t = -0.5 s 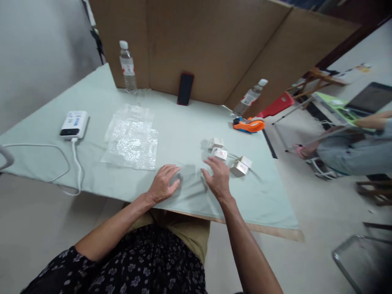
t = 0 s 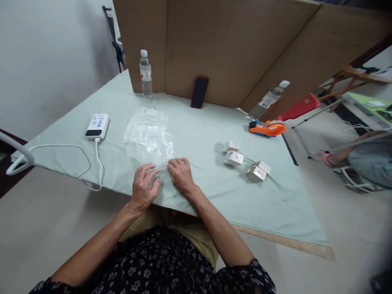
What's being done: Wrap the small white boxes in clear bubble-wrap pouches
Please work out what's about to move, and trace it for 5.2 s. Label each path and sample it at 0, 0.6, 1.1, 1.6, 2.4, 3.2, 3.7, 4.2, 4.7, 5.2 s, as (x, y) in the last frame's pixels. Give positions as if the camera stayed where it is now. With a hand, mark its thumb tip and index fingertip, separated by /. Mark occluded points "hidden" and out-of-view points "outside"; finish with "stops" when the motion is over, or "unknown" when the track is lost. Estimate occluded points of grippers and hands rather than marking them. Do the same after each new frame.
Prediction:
small white box with red logo: (257, 173) (257, 173) (256, 175) (256, 179) (194, 179) stops
clear bubble-wrap pouch: (153, 152) (190, 173) (191, 174) (193, 179) (192, 177) (194, 176) (193, 175) (193, 177) (194, 175) (193, 171)
left hand: (157, 177)/(161, 171) (185, 189)/(186, 187) (181, 193)/(183, 192) (181, 193)/(183, 193) (175, 194)/(178, 191) (176, 195)/(178, 191) (175, 195)/(176, 191) (174, 197)/(178, 190) (184, 191)/(186, 193) (184, 190)/(184, 191)
right hand: (170, 169)/(167, 170) (248, 189)/(252, 182) (255, 180)/(261, 173) (249, 181)/(258, 178) (194, 186)/(196, 173) unknown

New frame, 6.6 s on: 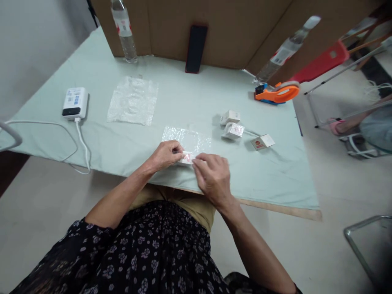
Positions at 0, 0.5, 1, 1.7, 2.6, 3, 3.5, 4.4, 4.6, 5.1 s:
small white box with red logo: (188, 158) (182, 159) (180, 160) (187, 160) (189, 161) (188, 159) (186, 158) (188, 161) (187, 160) (185, 163)
clear bubble-wrap pouch: (187, 145) (185, 147) (181, 147) (194, 146) (188, 148) (187, 147) (187, 147) (190, 153) (189, 155) (185, 163)
left hand: (182, 155)/(181, 157) (168, 152)/(170, 148) (165, 154)/(160, 154) (182, 156)/(184, 156) (184, 159)/(184, 159) (183, 160)/(186, 159) (184, 160)/(187, 146) (185, 162)/(191, 154) (184, 161)/(189, 152) (177, 161)/(184, 155)
right hand: (195, 163)/(190, 159) (180, 162)/(180, 159) (179, 161)/(179, 159) (189, 167)/(183, 166) (192, 159)/(202, 145) (189, 161)/(187, 147) (185, 170)/(179, 145) (190, 143)/(195, 147) (189, 145)/(189, 144) (184, 174)/(183, 156)

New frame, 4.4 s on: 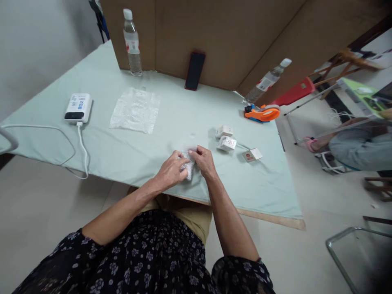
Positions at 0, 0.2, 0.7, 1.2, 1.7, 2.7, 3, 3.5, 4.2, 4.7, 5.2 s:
small white box with red logo: (187, 168) (187, 167) (185, 170) (183, 168) (186, 167) (183, 163) (184, 162) (186, 164) (209, 132) (214, 130) (212, 129)
clear bubble-wrap pouch: (189, 161) (188, 162) (185, 170) (184, 167) (186, 165) (183, 163) (184, 162) (186, 164) (209, 132) (214, 130) (212, 129)
left hand: (184, 169)/(190, 162) (183, 168)/(188, 160) (176, 168)/(183, 163) (182, 174)/(186, 158) (185, 172)/(185, 151) (184, 167)/(186, 157) (184, 159)/(185, 154) (185, 159)/(185, 155) (208, 128)/(205, 131) (214, 124)/(211, 124) (139, 131)/(142, 128)
right hand: (190, 151)/(193, 155) (190, 153)/(189, 152) (183, 180)/(183, 163) (188, 164)/(185, 163) (190, 153)/(190, 150) (188, 167)/(184, 163) (188, 160)/(187, 154) (192, 163)/(193, 153) (210, 174)/(208, 169) stops

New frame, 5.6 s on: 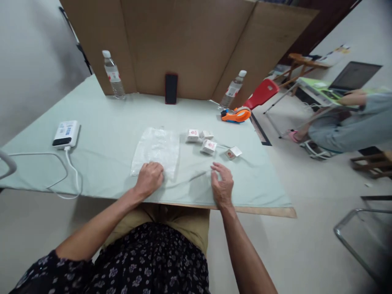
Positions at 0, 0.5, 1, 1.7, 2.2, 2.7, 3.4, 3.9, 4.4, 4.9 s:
small white box with red logo: (234, 153) (239, 152) (163, 163) (160, 164) (163, 161) (162, 171) (161, 172) stops
whitish bubble-wrap pouch: (156, 153) (163, 160) (161, 165) (161, 159) (163, 152) (162, 158) stops
left hand: (159, 172)/(162, 173) (160, 188)/(163, 182) (154, 191)/(158, 187) (152, 173)/(155, 175) (158, 161)/(156, 162) (158, 168)/(155, 171) (157, 169)/(156, 170) (146, 167)/(138, 160) (146, 169)/(139, 174) (150, 170)/(147, 169)
right hand: (215, 170)/(212, 166) (233, 151)/(240, 147) (161, 169)/(159, 158) (164, 183)/(166, 166) (168, 161)/(170, 163) (167, 169)/(170, 171) (163, 179)/(157, 176) (158, 176)/(157, 172) stops

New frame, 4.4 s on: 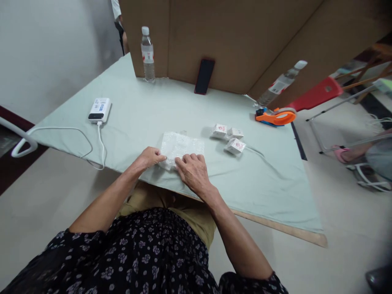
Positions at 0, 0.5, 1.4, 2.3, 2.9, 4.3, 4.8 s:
whitish bubble-wrap pouch: (181, 151) (182, 150) (189, 155) (187, 152) (185, 150) (186, 152) (185, 157)
left hand: (167, 157)/(159, 160) (170, 159)/(167, 157) (179, 164)/(180, 166) (179, 164)/(184, 167) (184, 163)/(181, 160) (181, 165)/(186, 162) (179, 162)/(178, 156)
right hand: (177, 166)/(178, 163) (176, 166)/(178, 162) (199, 169)/(199, 165) (188, 160)/(195, 148) (185, 168)/(181, 147) (184, 144)/(190, 149) (183, 155)/(182, 156)

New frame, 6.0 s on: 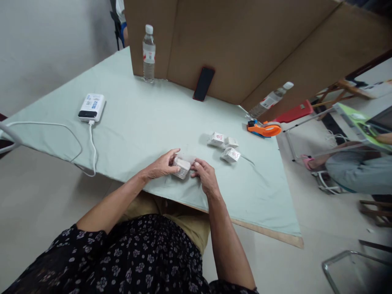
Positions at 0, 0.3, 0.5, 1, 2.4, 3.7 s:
left hand: (180, 169)/(180, 150) (182, 170)/(184, 150) (182, 170)/(186, 151) (182, 167)/(184, 151) (172, 174)/(179, 159) (174, 171)/(179, 158)
right hand: (194, 161)/(192, 158) (189, 159)/(189, 161) (188, 158)/(189, 161) (184, 170)/(184, 162) (176, 176)/(176, 166) (181, 160)/(179, 161)

